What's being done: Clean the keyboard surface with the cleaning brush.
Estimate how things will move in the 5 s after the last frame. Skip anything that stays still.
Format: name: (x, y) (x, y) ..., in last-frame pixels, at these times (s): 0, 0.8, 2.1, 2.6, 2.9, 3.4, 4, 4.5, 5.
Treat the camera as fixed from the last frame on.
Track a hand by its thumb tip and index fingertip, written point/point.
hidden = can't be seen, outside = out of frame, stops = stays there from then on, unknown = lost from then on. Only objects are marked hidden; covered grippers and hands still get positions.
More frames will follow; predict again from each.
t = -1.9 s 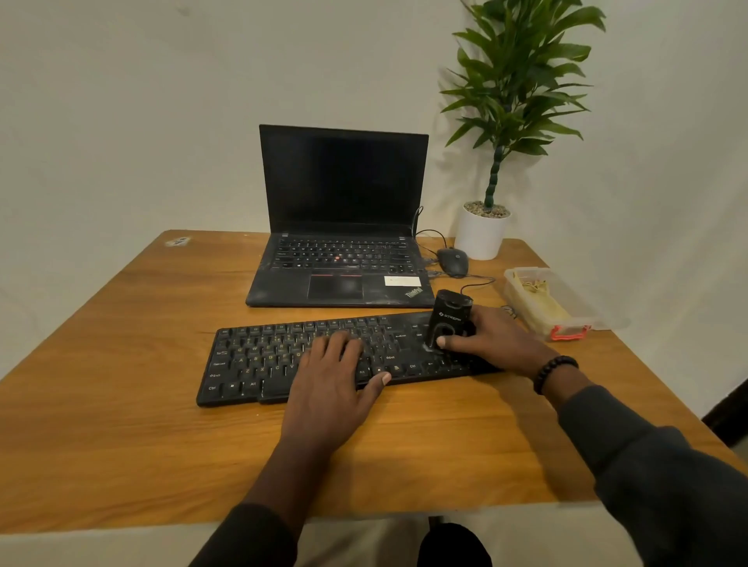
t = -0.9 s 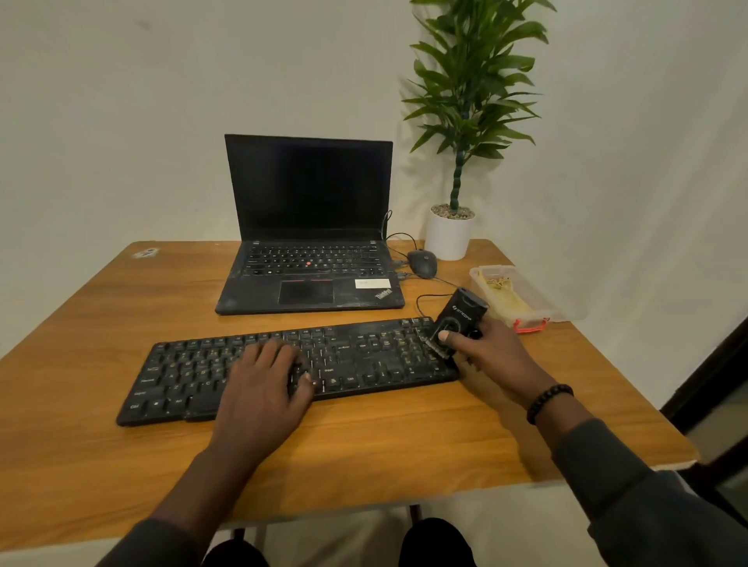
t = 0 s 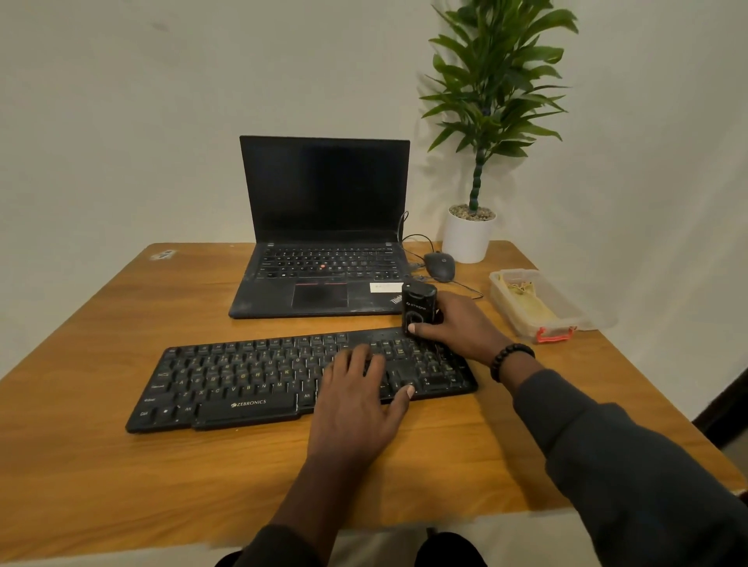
black cleaning brush: (420, 309) (418, 311) (451, 303) (477, 341) (461, 309) (486, 355) (449, 325) (429, 344) (435, 344)
right hand: (409, 327)/(418, 305) (408, 332)/(415, 315) (444, 322)/(449, 300) (465, 363)/(470, 350) (446, 323)/(453, 310) (472, 377)/(474, 355) (433, 343)/(443, 331) (414, 359)/(421, 343) (421, 363)/(429, 342)

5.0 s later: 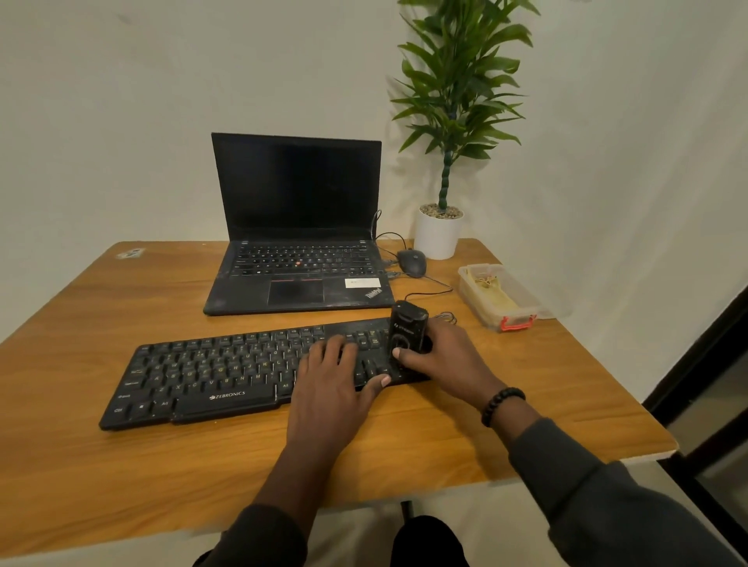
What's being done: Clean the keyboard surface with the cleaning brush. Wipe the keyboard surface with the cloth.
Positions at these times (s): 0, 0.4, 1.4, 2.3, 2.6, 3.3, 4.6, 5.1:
black cleaning brush: (408, 333) (484, 357) (473, 371) (474, 362) (499, 359) stops
yellow cloth: (494, 293) (494, 293) (494, 293) (494, 293) (494, 293) (494, 293) (494, 293) (480, 288)
left hand: (383, 373)/(354, 353) (387, 377)/(357, 355) (381, 388)/(354, 368) (380, 389)/(354, 367) (382, 388)/(354, 366) (381, 388)/(353, 366) (430, 375)/(399, 350) (434, 376)/(402, 346)
right hand: (395, 351)/(402, 332) (467, 360)/(457, 369) (478, 375)/(463, 366) (480, 358)/(470, 356) (494, 348)/(504, 337) (482, 364)/(512, 357) (508, 285)/(507, 279) (479, 289)/(488, 295)

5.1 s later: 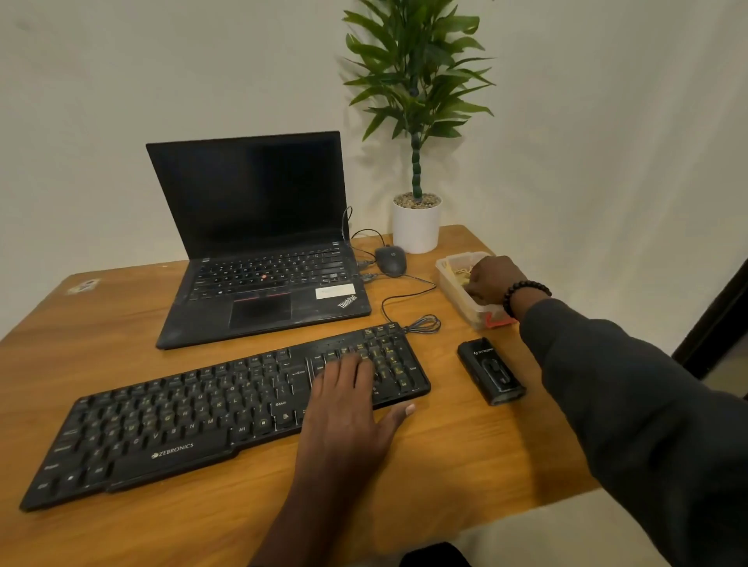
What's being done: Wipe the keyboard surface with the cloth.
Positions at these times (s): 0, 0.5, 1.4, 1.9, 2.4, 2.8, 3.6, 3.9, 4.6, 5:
yellow cloth: (465, 282) (450, 275) (462, 274) (462, 268) (495, 260) (453, 343) (368, 356) (366, 360) (377, 403) (418, 337)
left hand: (412, 400)/(377, 364) (413, 399)/(378, 362) (413, 399)/(379, 364) (414, 399)/(379, 368) (413, 397)/(380, 362) (383, 401)/(355, 378) (378, 403)/(352, 373) stops
right hand: (465, 283)/(476, 288) (458, 278)/(463, 287) (488, 272)/(488, 275) (475, 271)/(488, 269) (511, 242)/(504, 247) (460, 317)/(458, 306) (397, 365)/(394, 330) (392, 371)/(389, 335) (416, 400)/(407, 366) (433, 321)/(435, 307)

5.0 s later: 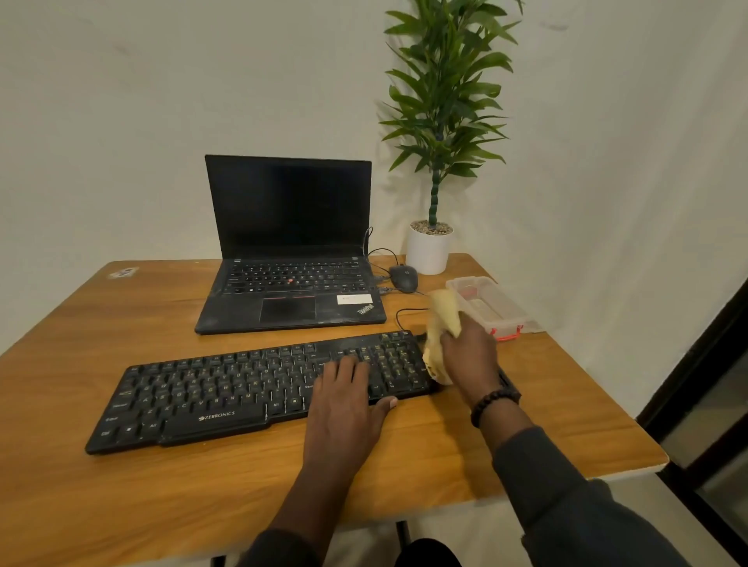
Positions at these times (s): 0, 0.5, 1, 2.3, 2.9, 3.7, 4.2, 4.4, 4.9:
yellow cloth: (441, 333) (410, 323) (403, 344) (364, 337) (380, 369) (389, 368) (380, 363) stops
left hand: (396, 392)/(371, 367) (396, 391)/(371, 368) (398, 391)/(370, 369) (396, 394)/(371, 367) (378, 396)/(364, 364) (386, 391)/(368, 371) (369, 379)/(366, 368) stops
right hand: (445, 329)/(446, 319) (416, 321)/(410, 312) (414, 355)/(417, 340) (372, 343)/(374, 332) (381, 388)/(378, 383) (376, 379)/(377, 365) (370, 376)/(375, 350) (371, 378)/(374, 353) (374, 384)/(371, 349)

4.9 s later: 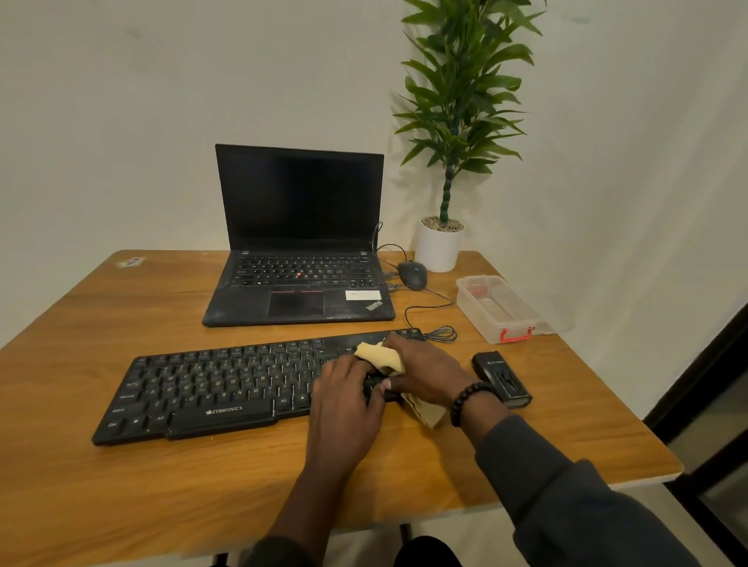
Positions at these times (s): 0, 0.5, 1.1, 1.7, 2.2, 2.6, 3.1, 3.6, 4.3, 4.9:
yellow cloth: (383, 361) (393, 365) (394, 374) (371, 365) (369, 358) (354, 361) (356, 366) (366, 363) (371, 346) (359, 335)
left hand: (383, 379)/(376, 365) (394, 395)/(365, 357) (393, 397)/(371, 362) (349, 407)/(323, 376) stops
right hand: (382, 382)/(380, 347) (399, 365)/(380, 349) (408, 367)/(388, 358) (376, 373)/(374, 355) (366, 349)/(365, 346) (355, 370)/(362, 356) (363, 376)/(357, 356) (369, 364)/(372, 349) (371, 328)/(378, 332) (368, 333)/(373, 325)

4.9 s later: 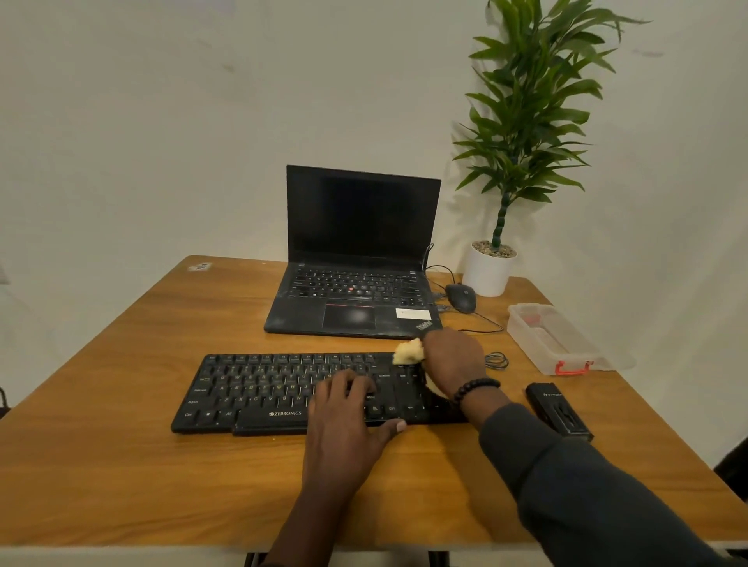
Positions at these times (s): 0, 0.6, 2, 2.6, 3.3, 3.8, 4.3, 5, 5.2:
yellow cloth: (413, 353) (423, 358) (440, 385) (438, 381) (427, 392) (424, 390) (432, 389) (351, 403) (360, 400)
left hand: (407, 419)/(378, 384) (406, 417)/(377, 384) (406, 417)/(377, 383) (405, 417)/(378, 379) (394, 415)/(373, 388) (406, 426)/(385, 393) (345, 438)/(312, 399) (336, 436)/(313, 401) (343, 440)/(312, 399)
right hand: (423, 352)/(427, 344) (425, 349)/(435, 342) (437, 381)/(435, 363) (440, 400)/(455, 373) (408, 402)/(411, 386) (416, 402)/(429, 377) (418, 402)/(427, 388) (332, 439)/(350, 396) (348, 415)/(365, 388)

